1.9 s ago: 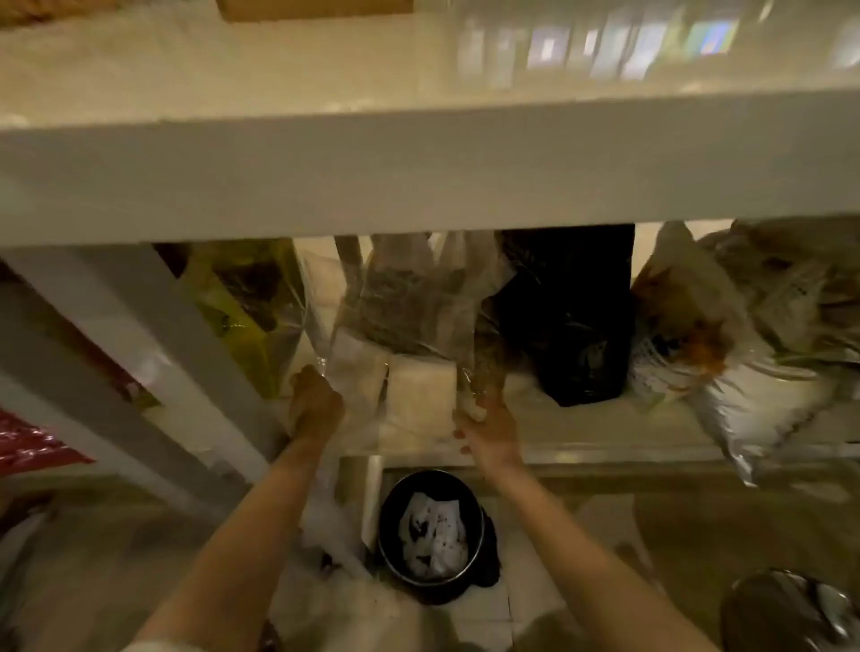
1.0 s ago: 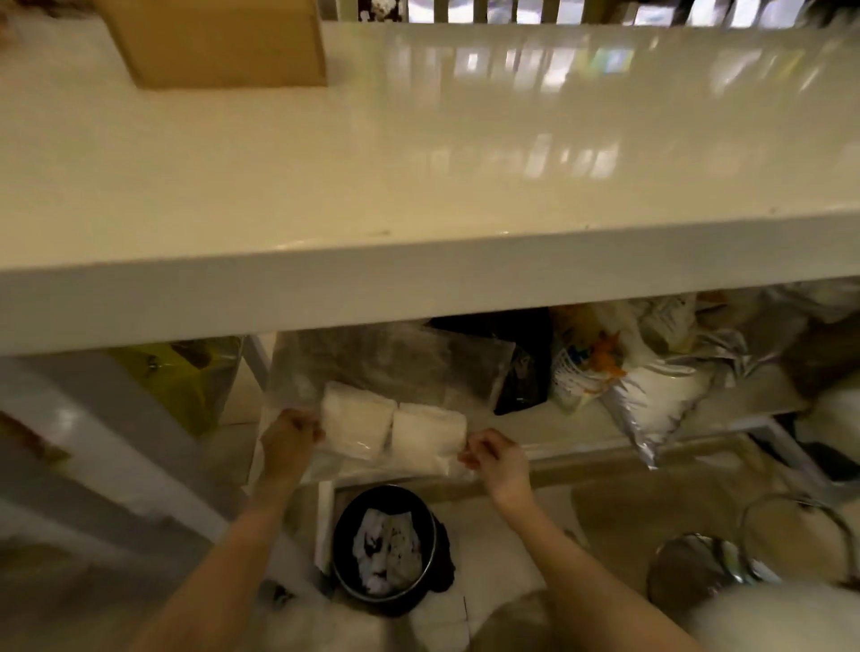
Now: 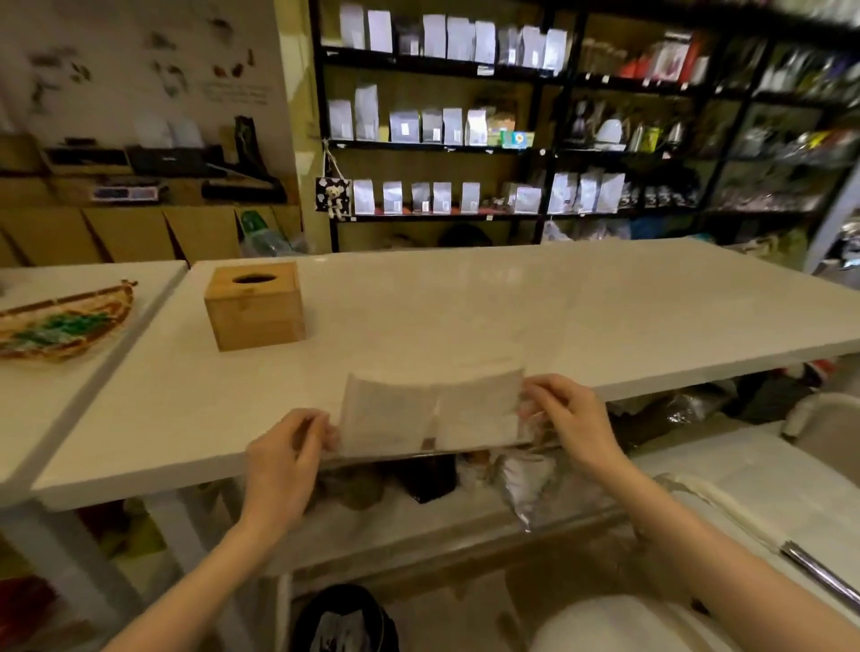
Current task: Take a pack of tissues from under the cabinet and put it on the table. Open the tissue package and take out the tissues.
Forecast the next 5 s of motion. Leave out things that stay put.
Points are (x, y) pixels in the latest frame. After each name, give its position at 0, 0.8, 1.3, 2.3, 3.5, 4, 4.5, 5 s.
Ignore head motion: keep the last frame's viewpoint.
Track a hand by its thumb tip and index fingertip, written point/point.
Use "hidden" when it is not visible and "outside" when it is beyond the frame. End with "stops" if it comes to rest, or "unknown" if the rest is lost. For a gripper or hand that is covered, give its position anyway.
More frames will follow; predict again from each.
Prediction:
clear plastic bag: (430, 417) (380, 330) (391, 332) (403, 332) (373, 320) stops
stack of white tissues: (388, 417) (356, 327) stops
stack of white tissues: (478, 410) (419, 319) (414, 313) stops
wooden tissue box lid: (254, 281) (254, 281) (254, 281) (254, 281) (256, 277) (253, 254) (251, 240) (250, 240)
left hand: (324, 420)/(332, 420) (305, 326)/(304, 337) (380, 275)/(366, 292) (408, 268)/(411, 310) (269, 298)/(247, 256) (249, 249)/(247, 256) (225, 218)/(233, 242) (324, 273)/(331, 271)
right hand: (530, 390)/(518, 388) (452, 311)/(450, 312) (448, 318)/(452, 316) (476, 311)/(460, 315) (283, 300)/(280, 255) (266, 239)/(279, 269) (277, 226)/(270, 250) (354, 305)/(387, 286)

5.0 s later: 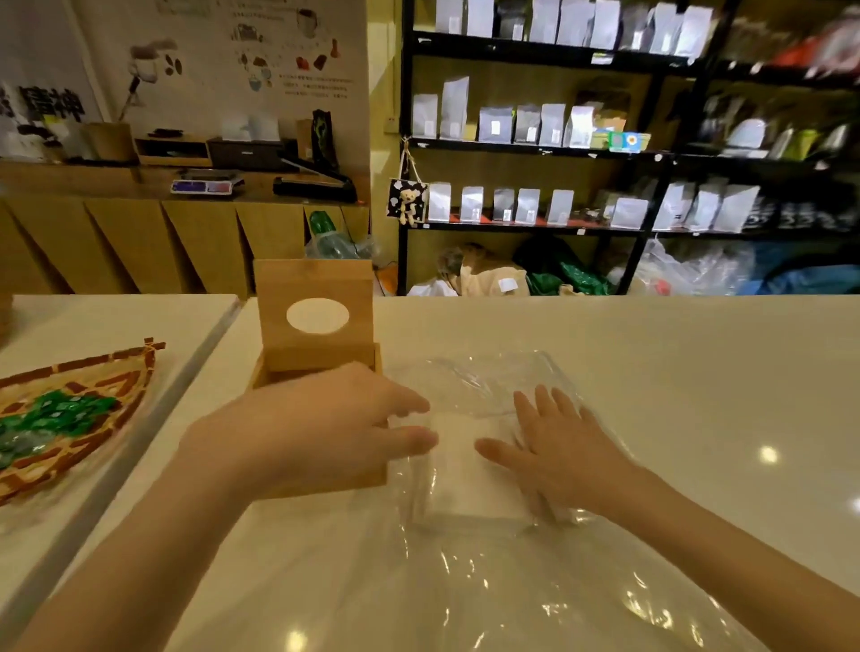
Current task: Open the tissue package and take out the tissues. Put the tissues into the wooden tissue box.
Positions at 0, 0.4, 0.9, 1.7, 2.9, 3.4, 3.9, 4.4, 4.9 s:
clear plastic bag: (524, 518) (524, 518) (558, 532) (560, 533) (523, 510) (532, 506) stops
stack of white tissues: (470, 477) (470, 477) (470, 477) (470, 477) outside outside (421, 418) (314, 373) (319, 380)
left hand: (449, 432)/(449, 400) (585, 611)/(600, 527) (585, 583)/(582, 580) (604, 533)/(600, 477) (454, 464)/(445, 432) (475, 417)/(576, 521) (373, 410)/(382, 401) (273, 350)/(273, 359) (284, 341)/(272, 353)
right hand: (473, 441)/(515, 389) (507, 463)/(532, 405) (632, 523)/(612, 513) (544, 563)/(511, 499) outside outside/(739, 628) (465, 389)/(449, 393) (354, 347)/(353, 353) (358, 344)/(367, 351)

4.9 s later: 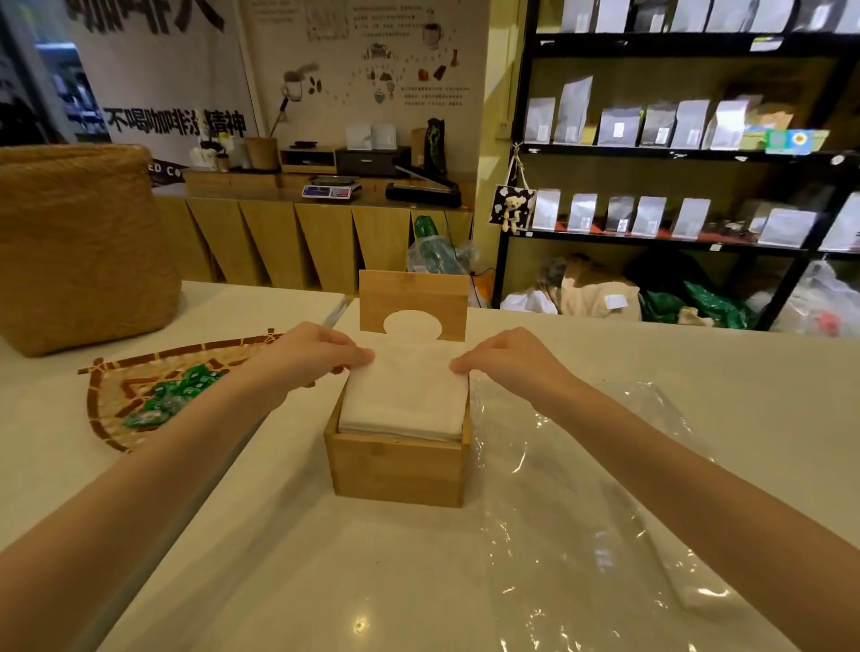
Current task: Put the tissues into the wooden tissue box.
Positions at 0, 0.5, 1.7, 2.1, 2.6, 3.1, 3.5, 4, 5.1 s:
clear plastic bag: (611, 538) (611, 538) (611, 538) (611, 538) (611, 538) (615, 581) (654, 613) (608, 570) (629, 584)
stack of white tissues: (406, 390) (408, 410) (406, 420) (426, 434) stops
stack of white tissues: (685, 554) (685, 554) (685, 554) (685, 554) (685, 554) (685, 554) (685, 554) (725, 547) outside
left hand: (378, 348)/(366, 356) (382, 383)/(366, 396) (348, 406)/(367, 399) (472, 398)/(445, 381) outside outside (856, 620)/outside (653, 485)/(666, 462) (677, 530)/(675, 476)
right hand: (446, 359)/(455, 366) (443, 381)/(456, 390) (456, 424)/(464, 396) (473, 396)/(479, 376) outside/(852, 593) outside outside/(727, 602) outside/(698, 545) outside

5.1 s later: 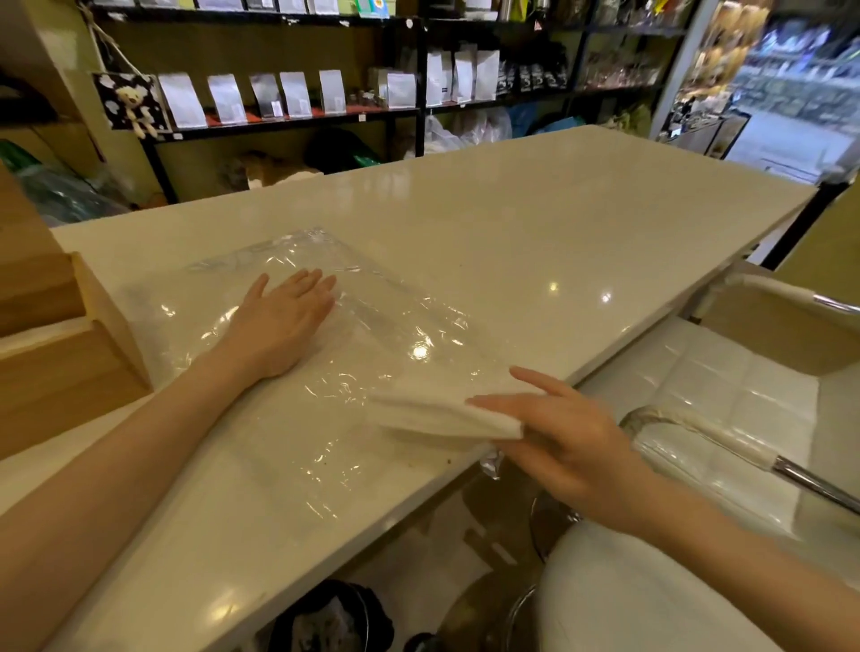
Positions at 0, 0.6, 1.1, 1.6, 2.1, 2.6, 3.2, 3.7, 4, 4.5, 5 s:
clear plastic bag: (329, 363) (317, 336) stops
stack of white tissues: (443, 417) (311, 291) outside outside outside outside outside outside outside outside hidden
wooden tissue box lid: (20, 249) (20, 249) (20, 249) (20, 249) (20, 249) (20, 249) (20, 249) (20, 249) outside outside outside
left hand: (325, 300)/(331, 274) (246, 236)/(284, 267) outside outside outside outside outside outside outside outside (4, 339)/outside
right hand: (486, 432)/(463, 395) (351, 256)/(339, 256) (46, 251)/(32, 247) (13, 251)/(34, 257) (29, 261)/(54, 259) (53, 281)/(66, 275) (88, 328)/(90, 307) (49, 317)/(67, 301) outside outside/(6, 291) (58, 320)/(40, 289)

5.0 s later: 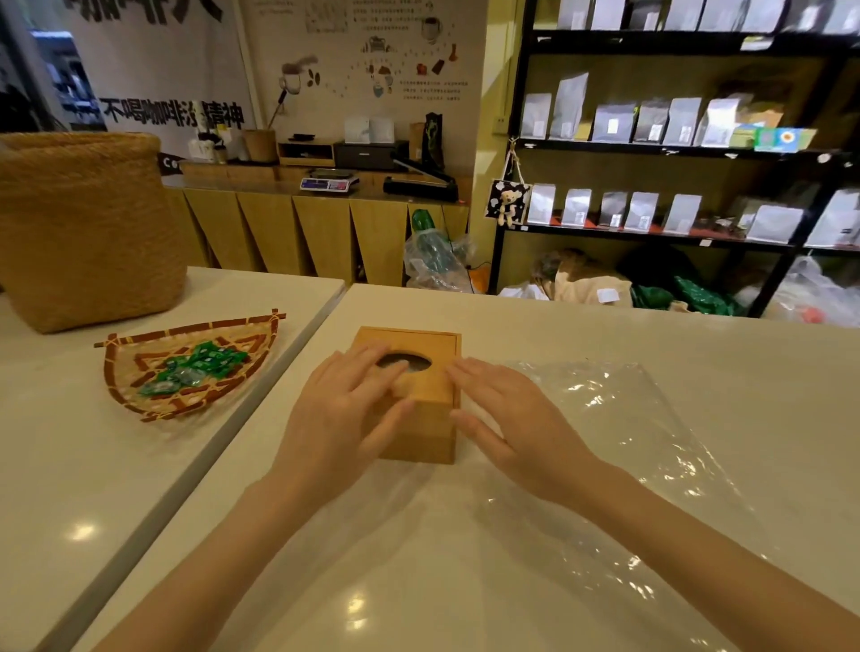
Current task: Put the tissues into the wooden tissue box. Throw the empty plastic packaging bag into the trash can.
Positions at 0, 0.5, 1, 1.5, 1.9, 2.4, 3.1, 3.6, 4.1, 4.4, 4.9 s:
clear plastic bag: (611, 491) (599, 513) (615, 517) (650, 489) (670, 428) (687, 337) (637, 393) (635, 382) outside outside outside
left hand: (417, 402)/(408, 366) (527, 477)/(506, 460) (533, 464)/(534, 414) (567, 387)/(548, 343) (607, 327)/(607, 317) (591, 301)/(578, 287) (598, 361)/(571, 322) (572, 395)/(565, 393) outside outside outside
right hand: (450, 408)/(440, 365) (699, 492)/(741, 494) (740, 484)/(739, 454) (838, 410)/(827, 387) (795, 364)/(791, 307) (816, 292)/(794, 281) (759, 366)/(731, 333) (748, 358)/(743, 363) (711, 622)/outside outside outside

